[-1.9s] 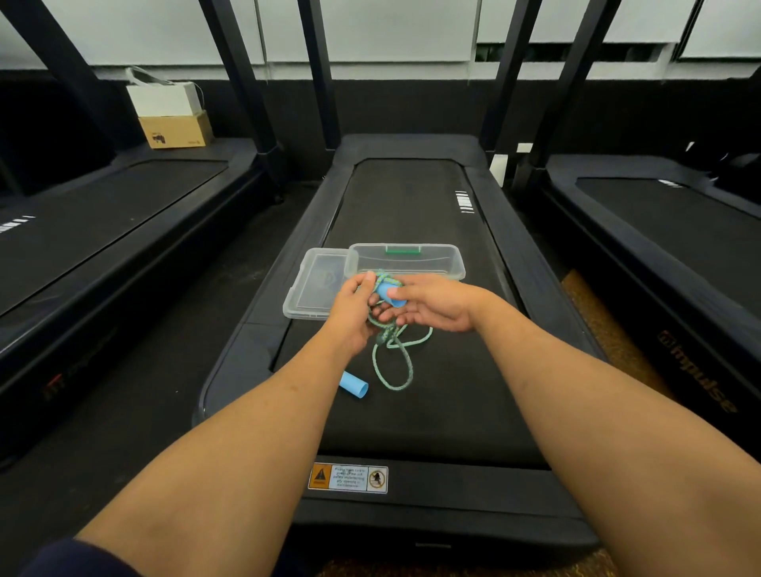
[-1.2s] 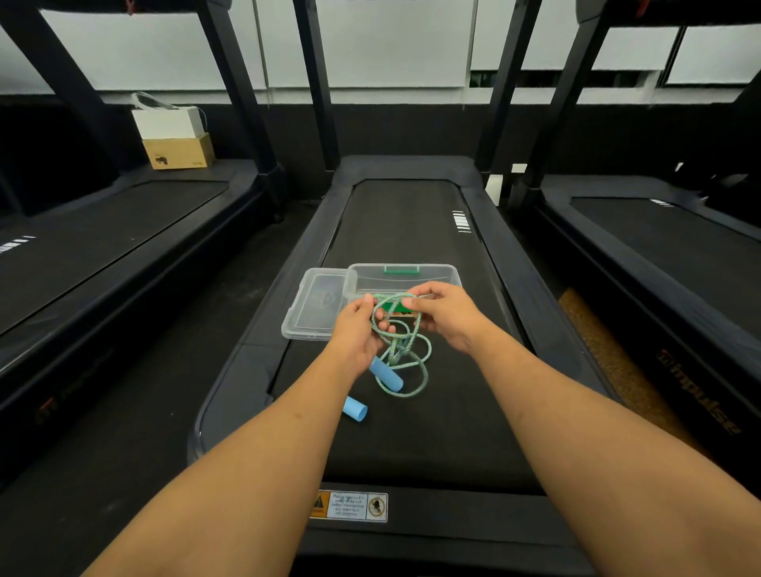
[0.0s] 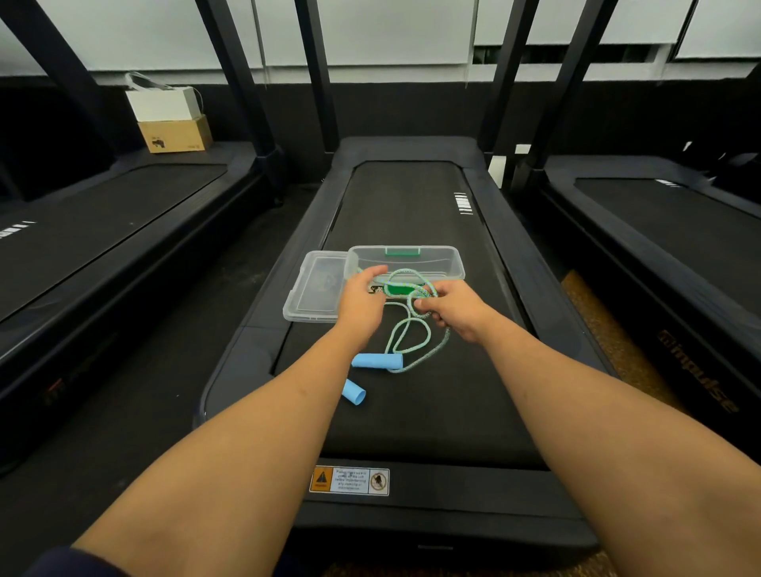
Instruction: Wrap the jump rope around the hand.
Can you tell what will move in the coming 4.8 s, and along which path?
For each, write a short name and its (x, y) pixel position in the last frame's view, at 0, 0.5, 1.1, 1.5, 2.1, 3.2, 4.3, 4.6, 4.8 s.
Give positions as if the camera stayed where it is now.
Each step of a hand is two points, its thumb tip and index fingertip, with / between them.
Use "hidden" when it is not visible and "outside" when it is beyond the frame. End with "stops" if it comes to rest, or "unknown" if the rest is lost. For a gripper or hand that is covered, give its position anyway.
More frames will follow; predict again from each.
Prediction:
left hand: (378, 297)/(388, 271) (362, 277)/(368, 288) (327, 287)/(341, 288) (294, 291)/(302, 296) (285, 299)/(291, 302) (414, 316)/(404, 294) (384, 299)/(392, 300) (386, 285)/(381, 293) (382, 284)/(376, 291)
right hand: (416, 307)/(413, 302) (422, 318)/(411, 305) (429, 293)/(418, 287) (436, 289)/(428, 289) (447, 297)/(446, 297) (408, 260)/(395, 267) (409, 307)/(408, 303) stops

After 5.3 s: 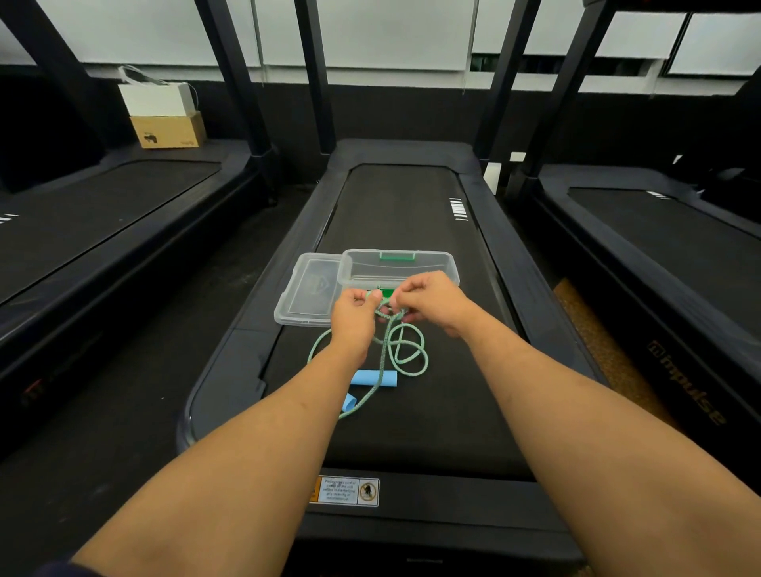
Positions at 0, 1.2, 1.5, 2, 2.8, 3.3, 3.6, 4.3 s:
green jump rope with blue handles: (386, 339) (373, 330) (392, 319) (369, 311) (389, 332) (354, 305) (383, 324) (384, 330)
left hand: (378, 291)/(374, 300) (350, 289)/(362, 297) (374, 278)/(380, 297) (345, 294)/(353, 315) (361, 272)/(373, 288) (320, 297)/(335, 311) (344, 284)/(356, 299) (363, 281)/(364, 309)
right hand: (396, 305)/(394, 305) (406, 251)/(397, 256) (376, 274)/(383, 263) (421, 228)/(413, 213) (386, 297)/(383, 298) (452, 150)/(448, 150) (411, 250)/(395, 236) (372, 286)/(380, 286)

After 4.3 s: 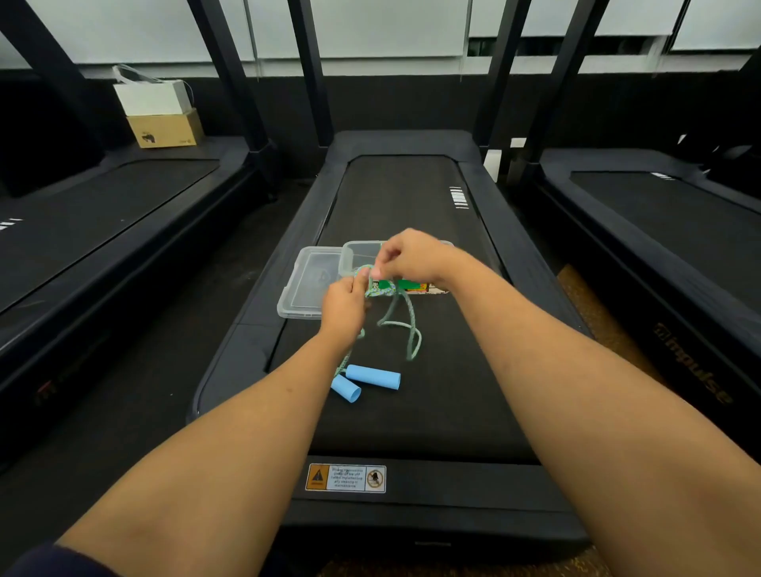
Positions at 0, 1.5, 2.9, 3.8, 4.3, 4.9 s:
green jump rope with blue handles: (385, 319) (396, 309) (417, 325) (406, 359) (414, 360) (415, 375)
left hand: (363, 271)/(365, 299) (355, 261)/(361, 295) (366, 257)/(369, 295) (361, 270)/(365, 291) (373, 249)/(375, 273) (380, 248)/(383, 273)
right hand: (372, 276)/(380, 276) (454, 153)/(450, 169) (387, 238)/(384, 244) (511, 208)/(506, 201) (453, 284)/(454, 277) (400, 260)/(416, 270)

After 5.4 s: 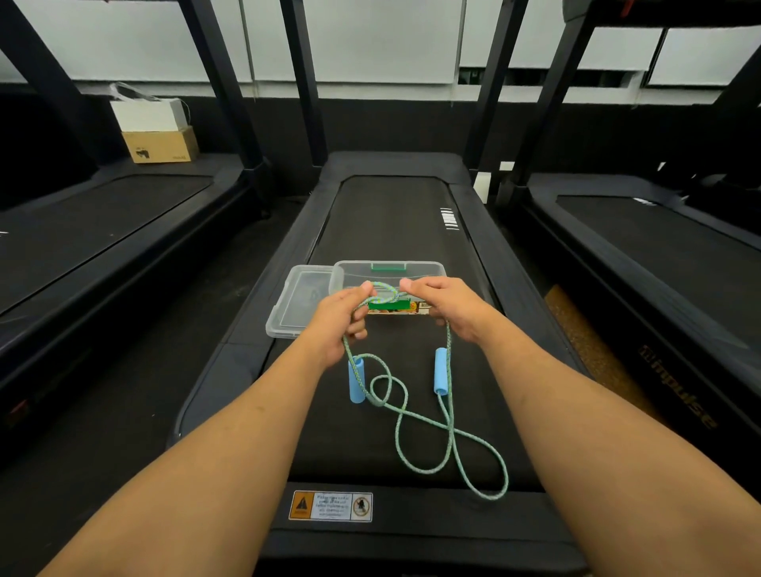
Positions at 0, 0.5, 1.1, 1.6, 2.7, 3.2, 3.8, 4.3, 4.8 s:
left hand: (372, 286)/(376, 297) (364, 281)/(371, 291) (352, 277)/(356, 286) (325, 283)/(313, 258) (354, 289)/(359, 296) (341, 283)/(354, 290) (328, 290)/(342, 295) (373, 276)/(370, 288) (393, 233)/(402, 246)
right hand: (399, 283)/(398, 294) (390, 282)/(389, 288) (417, 265)/(422, 278) (469, 265)/(467, 282) (375, 341)/(379, 322) (335, 491)/(329, 421) (336, 507)/(319, 472) (355, 311)/(357, 312) (370, 253)/(363, 252)

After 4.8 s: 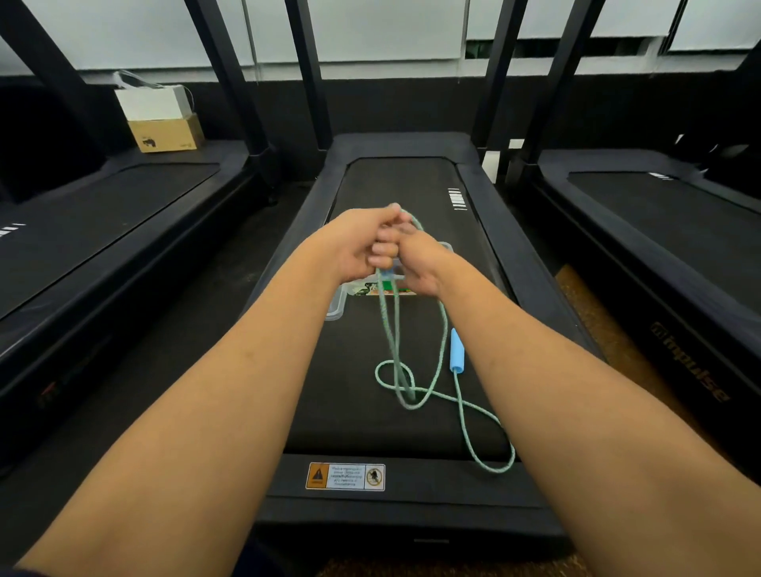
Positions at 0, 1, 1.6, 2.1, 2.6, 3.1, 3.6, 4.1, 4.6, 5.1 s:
green jump rope with blue handles: (404, 363) (446, 326) (408, 332) (390, 349) (399, 321) (377, 356) (374, 355) (363, 349) (363, 337) (388, 330)
left hand: (399, 210)/(408, 223) (289, 154)/(308, 149) (424, 135)/(426, 192) (306, 169)/(308, 188) (289, 167)/(304, 187) (407, 210)/(392, 232) (375, 228)/(384, 236) (390, 207)/(385, 223) (379, 154)/(380, 176) (340, 139)/(351, 137)
right hand: (377, 232)/(370, 231) (414, 188)/(429, 209) (390, 182)/(396, 195) (455, 164)/(449, 187) (438, 203)/(436, 227) (405, 233)/(414, 238) (412, 248)/(408, 236) (421, 241)/(419, 225) (399, 167)/(402, 175) (378, 232)/(392, 236)

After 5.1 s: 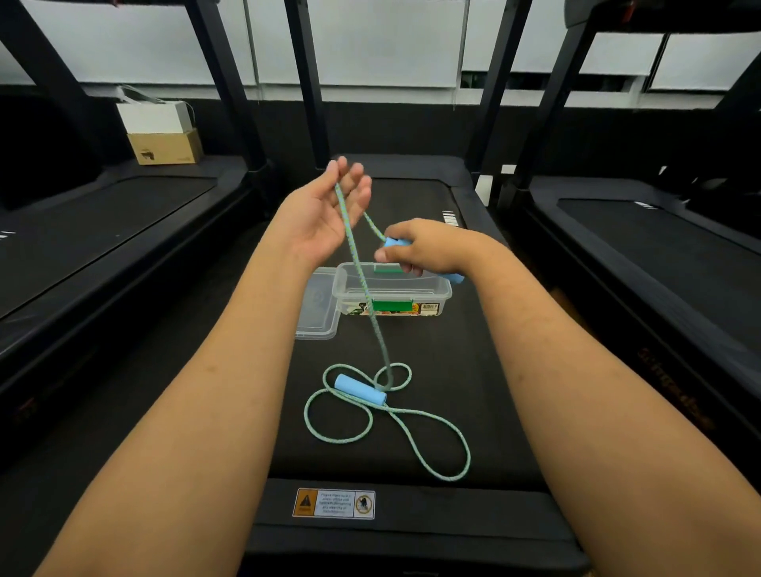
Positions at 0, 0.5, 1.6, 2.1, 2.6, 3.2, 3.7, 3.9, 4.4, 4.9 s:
green jump rope with blue handles: (383, 355) (374, 357) (419, 344) (401, 367) (394, 368) (402, 359) (399, 356) (394, 361) (388, 344) (382, 347)
left hand: (341, 168)/(352, 166) (355, 169)/(368, 174) (460, 196)/(487, 242) (383, 228)/(401, 195) (393, 202)/(398, 249) (426, 248)/(435, 279) (389, 182)/(430, 203) (385, 225)/(403, 219) (392, 213)/(434, 292) (395, 186)/(428, 183)
right hand: (376, 257)/(389, 261) (364, 186)/(353, 220) (432, 153)/(424, 165) (391, 263)/(388, 277) (377, 240)/(392, 256) (397, 178)/(406, 203) (396, 248)/(388, 256) (381, 284)/(376, 297) (396, 228)/(405, 247) (391, 233)/(396, 241)

